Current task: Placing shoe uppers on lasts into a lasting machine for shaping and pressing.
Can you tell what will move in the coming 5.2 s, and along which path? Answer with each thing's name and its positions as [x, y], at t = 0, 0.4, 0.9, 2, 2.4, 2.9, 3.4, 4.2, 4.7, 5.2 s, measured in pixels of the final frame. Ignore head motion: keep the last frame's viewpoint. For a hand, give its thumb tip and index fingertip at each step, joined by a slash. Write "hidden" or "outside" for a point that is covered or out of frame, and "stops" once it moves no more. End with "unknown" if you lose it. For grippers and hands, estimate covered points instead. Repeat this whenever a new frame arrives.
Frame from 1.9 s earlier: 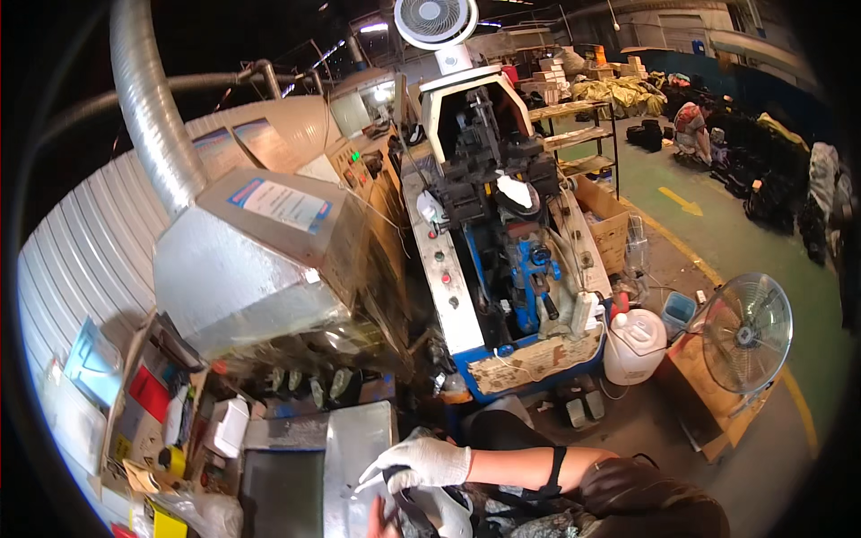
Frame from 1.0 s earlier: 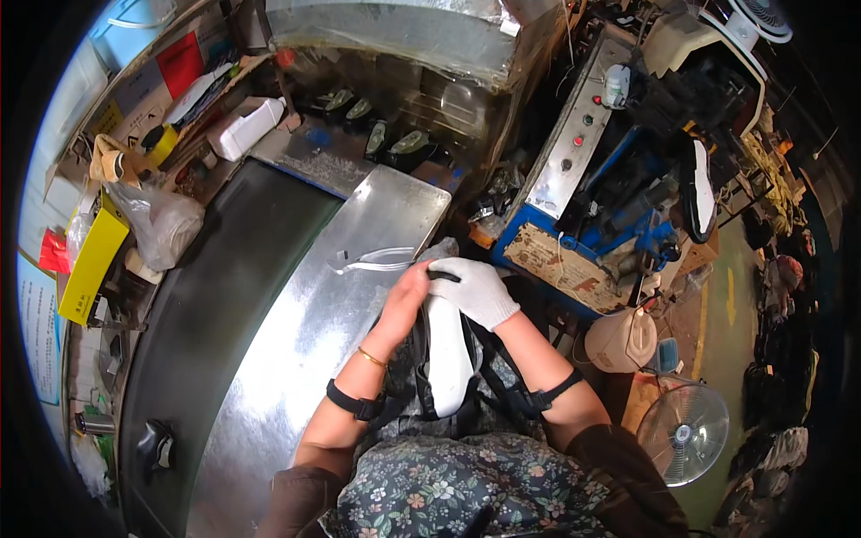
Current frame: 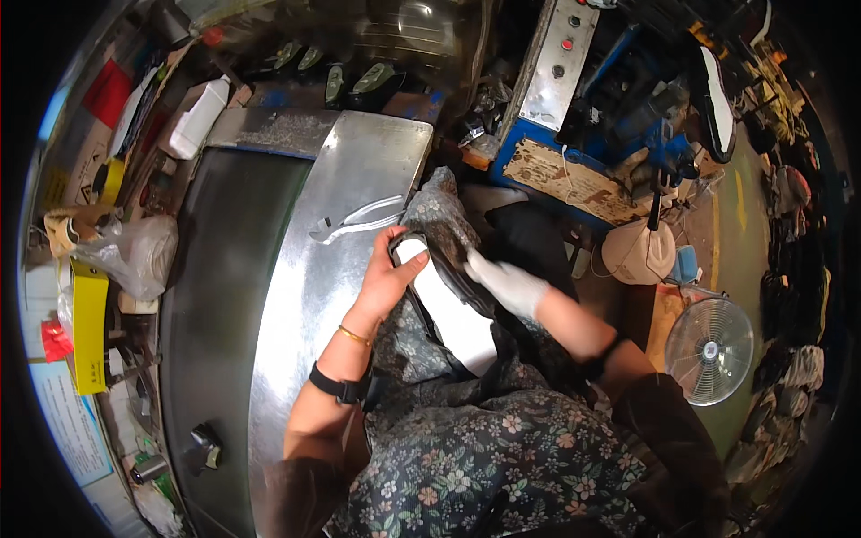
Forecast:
black shoe on a green last with white insole: [447, 304] [444, 293] [423, 293] [452, 316] [474, 296] [471, 294] [450, 308] [303, 307] stops
black shoe on a green last with white insole: [714, 104] [714, 104] [714, 104] [714, 104] [714, 104] [714, 104] [714, 104] [714, 104] [711, 87] [468, 364]
left hand: [425, 255]/[407, 232] [381, 236]/[405, 221] [403, 284]/[394, 281] [383, 254]/[412, 256] [450, 268]/[462, 267] [452, 270]/[460, 265] [414, 278]/[432, 273] [249, 258]/[269, 250] [401, 254]/[400, 238] [471, 348]/[449, 309]
right hand: [475, 255]/[464, 285] [444, 274]/[448, 242] [426, 272]/[443, 237] [495, 324]/[487, 305] [493, 266]/[486, 252] [487, 269]/[483, 260] [453, 268]/[456, 269] [649, 124]/[664, 96] [690, 137]/[716, 106] [498, 353]/[467, 317]

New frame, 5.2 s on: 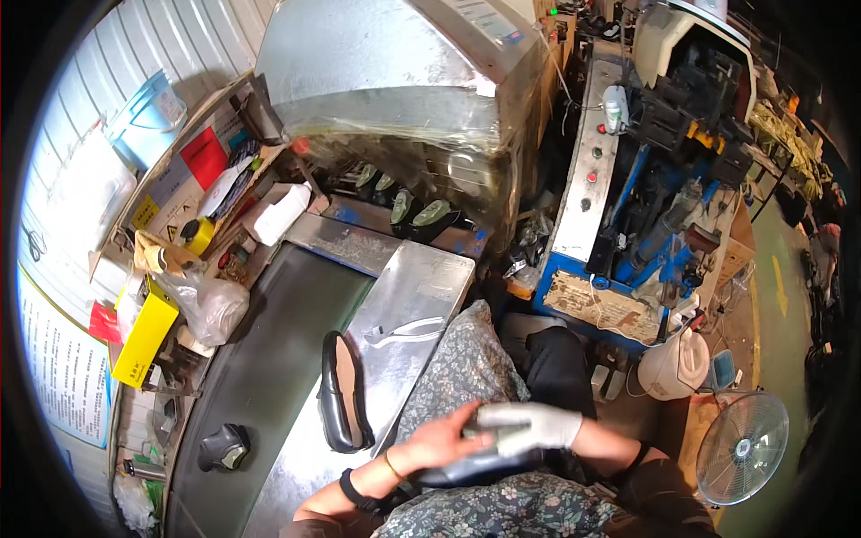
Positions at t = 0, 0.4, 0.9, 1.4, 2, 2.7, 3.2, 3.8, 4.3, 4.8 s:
black shoe on a green last with white insole: [343, 393] [344, 387] [341, 385] [425, 446] [711, 196] [713, 190] [703, 166] [708, 166] stops
black shoe on a green last with white insole: [478, 455] [487, 335] [455, 213] stops
black shoe on a green last with white insole: [223, 448] [223, 448] [223, 448] [223, 448] [223, 448] [223, 448] [223, 448] [232, 423] [239, 378] [370, 394]
left hand: [483, 442]/[471, 412] [359, 425]/[318, 403] [353, 425]/[330, 407] [363, 423]/[396, 436] [450, 416]/[455, 411] [455, 413]/[460, 415] [415, 398]/[422, 403] [237, 427]/[240, 442] [267, 406]/[259, 411] [390, 417]/[415, 403]
right hand: [503, 446]/[482, 417] [531, 338]/[518, 322] [440, 239]/[458, 208] [463, 458]/[433, 424] [698, 243]/[714, 203] [691, 226]/[709, 194] [696, 188]/[696, 135] [606, 310]/[604, 297] [596, 381]/[594, 384] [444, 361]/[441, 312]

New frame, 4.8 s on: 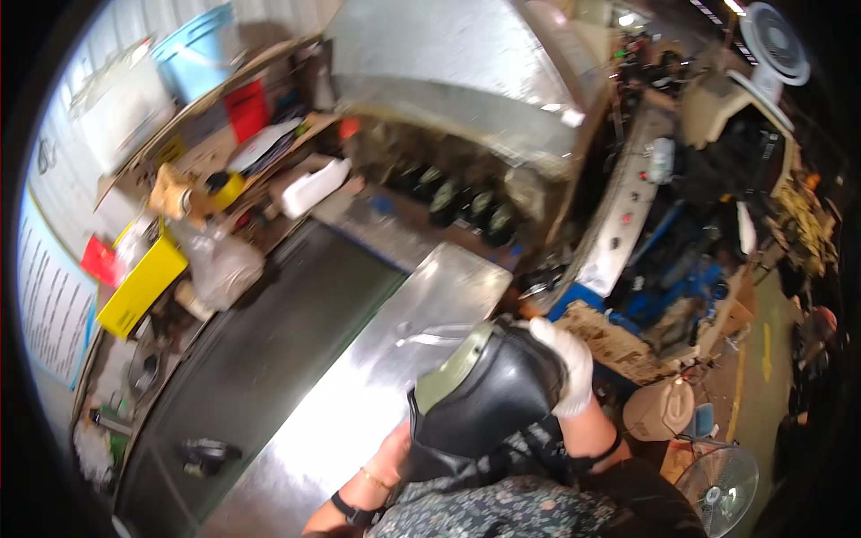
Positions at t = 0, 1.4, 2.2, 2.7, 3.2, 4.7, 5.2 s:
black shoe on a green last with white insole: [743, 229] [743, 229] [743, 229] [743, 229] [738, 251] [410, 235] [400, 207]
black shoe on a green last with white insole: [478, 397] [486, 406] [468, 401] [475, 388] [380, 375] [390, 388] [388, 369]
left hand: [421, 419]/[441, 407] [482, 367]/[476, 352] [460, 373]/[436, 379] [482, 427]/[446, 389] [403, 455]/[393, 418] [341, 422]/[325, 410] [400, 365]/[374, 351]
right hand: [510, 369]/[518, 320] [496, 391]/[504, 390] [477, 395]/[498, 368] [496, 384]/[494, 365] [725, 263]/[746, 247] [405, 250]/[412, 234] [450, 411]/[448, 386]

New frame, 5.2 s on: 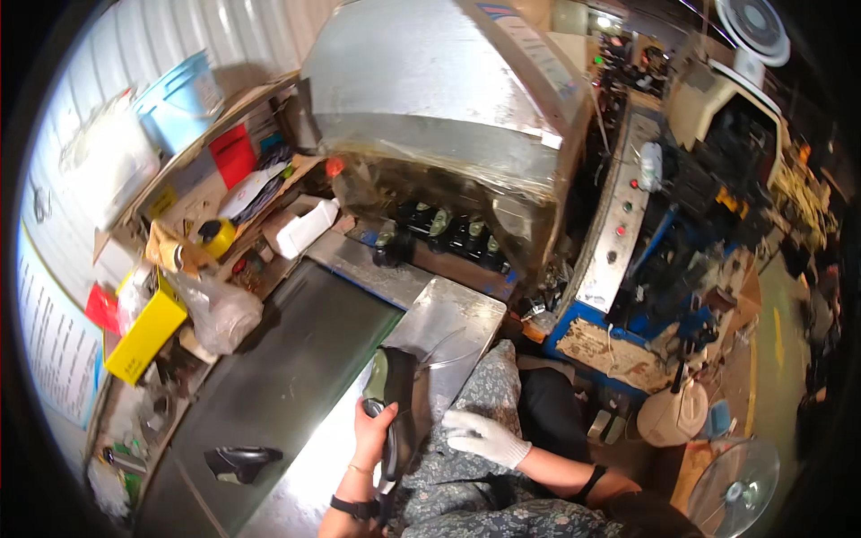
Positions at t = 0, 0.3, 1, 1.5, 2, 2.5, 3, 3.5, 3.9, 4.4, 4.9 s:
black shoe on a green last with white insole: [390, 406] [515, 380] [738, 248] [733, 256] [726, 232] [730, 236] [734, 241] [739, 248] stops
black shoe on a green last with white insole: [241, 464] [241, 464] [241, 464] [241, 464] [241, 464] [241, 464] [253, 413] [509, 426] [521, 448] [501, 436] [493, 433]
left hand: [400, 404]/[375, 390] [482, 437]/[467, 384] [467, 448]/[468, 434] outside outside [327, 431]/[307, 420] [255, 409]/[258, 415] [468, 471]/[450, 410] [488, 382]/[503, 386] [488, 396]/[479, 377] [486, 401]/[477, 384]
right hand: [452, 445]/[450, 421] [548, 408]/[534, 364] [729, 282]/[735, 249] [716, 273]/[731, 245] [722, 244]/[733, 217] [688, 280]/[687, 259] [605, 429]/[603, 423] [515, 356]/[521, 331] [507, 421]/[509, 402] [531, 418]/[517, 421] [498, 422]/[508, 416]

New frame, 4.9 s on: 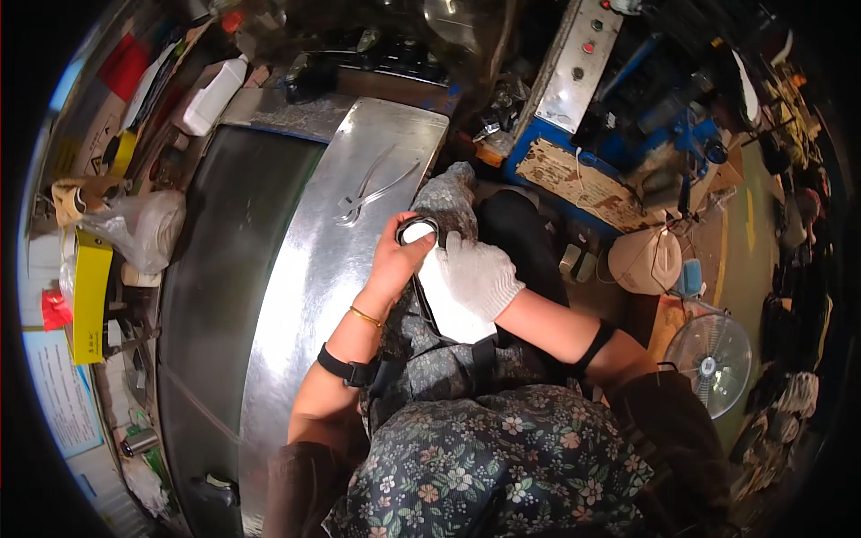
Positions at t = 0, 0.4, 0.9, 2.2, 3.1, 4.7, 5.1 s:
black shoe on a green last with white insole: [744, 91] [744, 91] [744, 91] [749, 101] [429, 287] [337, 81] [337, 81]
black shoe on a green last with white insole: [445, 280] [423, 279] [410, 275] [327, 276] [316, 264] [748, 95] [749, 100]
left hand: [434, 238]/[421, 217] [390, 202]/[407, 206] [394, 228]/[375, 238] [433, 311]/[428, 285] [326, 311]/[313, 298] [433, 300]/[431, 279] [456, 322]/[456, 298]
right hand: [453, 263]/[464, 254] [434, 287]/[448, 246] [417, 272]/[434, 236] [716, 132]/[750, 119] [503, 283]/[458, 267] [722, 121]/[730, 87] [709, 114]/[727, 91]

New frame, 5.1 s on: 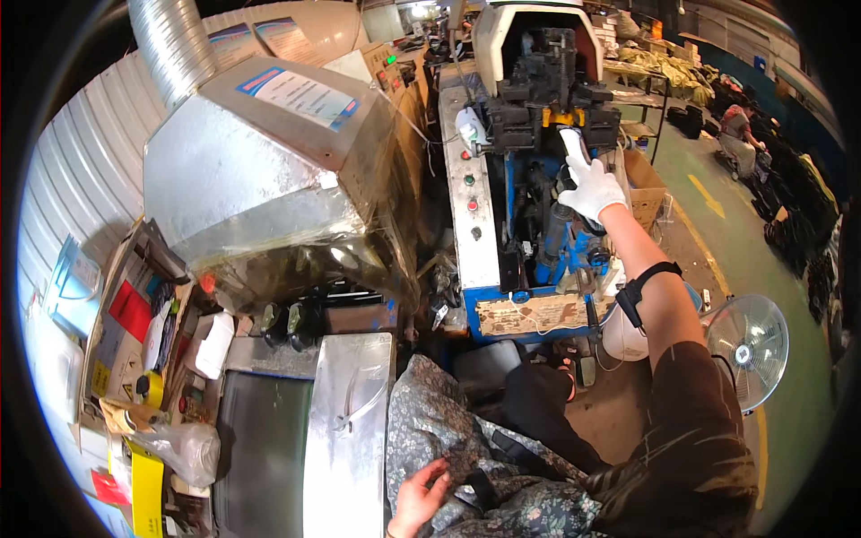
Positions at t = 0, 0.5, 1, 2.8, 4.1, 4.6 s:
black shoe on a green last with white insole: outside outside outside [334, 486] [416, 474] [407, 467]
left hand: [448, 479]/[442, 462] [372, 503]/[358, 493] outside [368, 509]/[340, 493] [404, 438]/[396, 425] [375, 430]/[388, 415]

